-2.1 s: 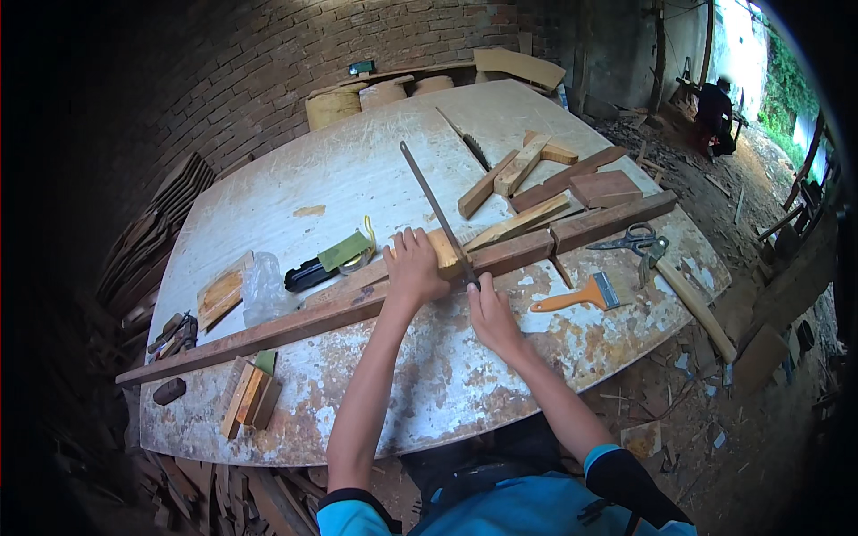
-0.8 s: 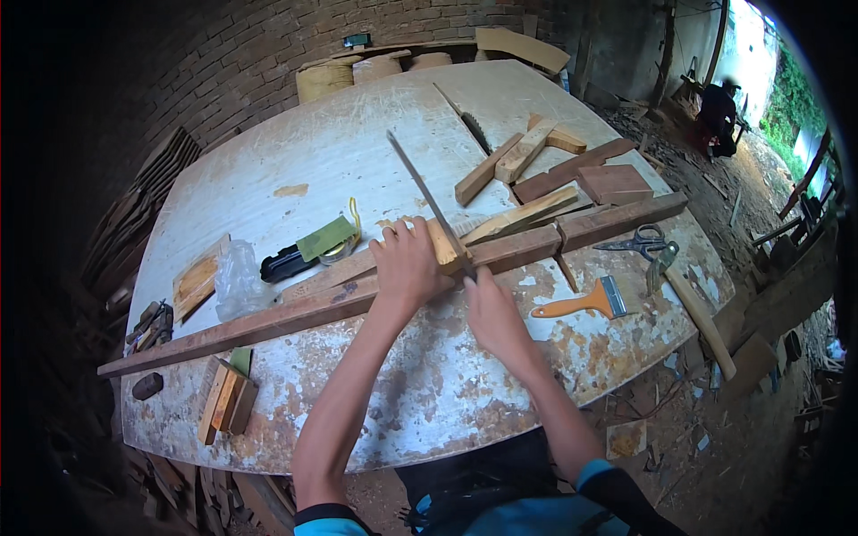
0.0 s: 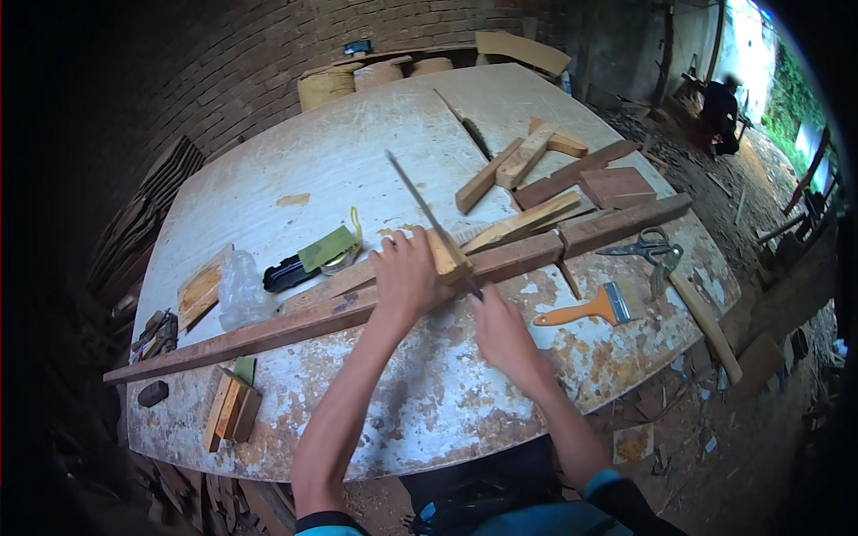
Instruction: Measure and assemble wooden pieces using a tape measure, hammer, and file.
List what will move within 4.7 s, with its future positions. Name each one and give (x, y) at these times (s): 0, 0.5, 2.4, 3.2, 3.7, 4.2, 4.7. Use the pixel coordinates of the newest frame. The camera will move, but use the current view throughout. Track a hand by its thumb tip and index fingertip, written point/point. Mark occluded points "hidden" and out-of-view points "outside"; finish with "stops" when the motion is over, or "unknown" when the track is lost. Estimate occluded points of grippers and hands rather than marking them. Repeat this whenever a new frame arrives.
long metal file: (436, 226) (452, 250) (438, 229) (494, 322) (499, 338) (499, 311) (488, 309)
left hand: (446, 289)/(417, 236) (445, 288)/(416, 237) (439, 296)/(416, 246) (440, 296)/(417, 242) (461, 291)/(422, 238) (450, 265)/(418, 220) (443, 257)/(419, 223)
right hand: (477, 308)/(485, 308) (475, 312)/(486, 311) (500, 361)/(490, 297) (537, 417)/(533, 369) (548, 433)/(545, 393) (542, 404)/(541, 365) (532, 408)/(529, 369)

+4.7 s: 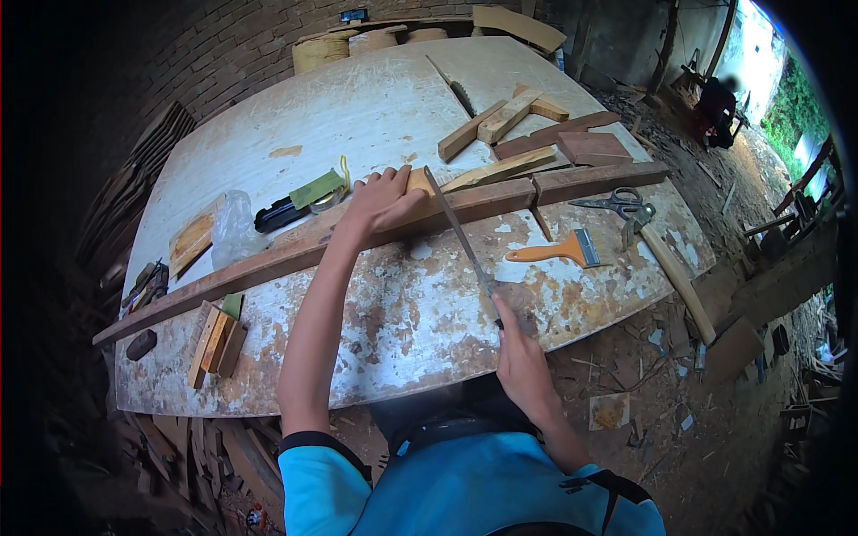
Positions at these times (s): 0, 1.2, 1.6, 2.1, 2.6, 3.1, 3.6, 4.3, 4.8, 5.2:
long metal file: (463, 240) (416, 136) (464, 235) (427, 166) (428, 163) (433, 174) (437, 177) (404, 189) (393, 157) (383, 164)
left hand: (423, 196)/(403, 168) (431, 197)/(408, 173) (430, 193)/(405, 173) (421, 225)/(406, 174) (422, 226)/(404, 179) (425, 229)/(409, 174) (430, 224)/(408, 176) (395, 225)/(364, 187) (414, 230)/(370, 184) (412, 228)/(373, 191)
right hand: (503, 338)/(500, 298) (442, 205)/(440, 170) (497, 327)/(496, 290) (461, 252)/(458, 211) (460, 250)/(461, 208) (464, 261)/(466, 222) (478, 261)/(474, 227) (449, 273)/(445, 234) (428, 241)/(426, 203) (427, 243)/(423, 208)

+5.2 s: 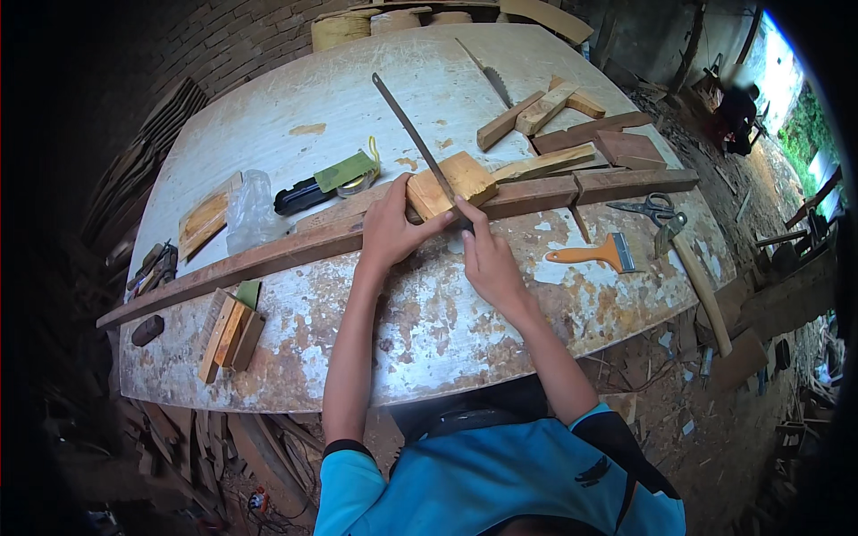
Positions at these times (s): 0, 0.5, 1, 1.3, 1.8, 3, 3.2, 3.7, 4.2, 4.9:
long metal file: (424, 150) (417, 153) (453, 210) (437, 182) (465, 224) (421, 166) (455, 219) (422, 159) (464, 206) (424, 164)
left hand: (450, 220)/(407, 177) (441, 214)/(403, 175) (440, 218)/(407, 179) (437, 218)/(409, 178) (439, 214)/(406, 173) (435, 215)/(406, 175) (436, 214)/(403, 175) (436, 215)/(403, 174) (441, 234)/(411, 174) unknown
right hand: (466, 237)/(464, 200) (470, 247)/(463, 204) (495, 294)/(490, 256) (480, 261)/(476, 224) (507, 309)/(504, 274) (469, 252)/(465, 214) (485, 273)/(481, 237) (470, 253)/(462, 214) (501, 303)/(498, 269) (466, 259)/(462, 218)

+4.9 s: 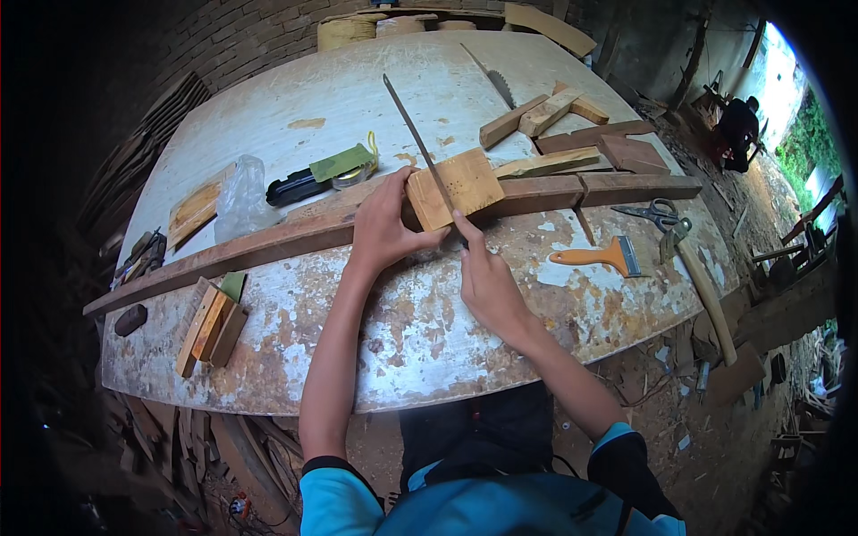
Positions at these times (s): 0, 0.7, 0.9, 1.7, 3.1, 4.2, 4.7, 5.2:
long metal file: (425, 154) (423, 152) (425, 152) (425, 157) (429, 166) (441, 196) stops
right hand: (466, 256)/(463, 212) (465, 255)/(462, 212) (464, 253)/(464, 211) (464, 255)/(462, 213) (483, 268)/(476, 222) (495, 306)/(486, 254) stops

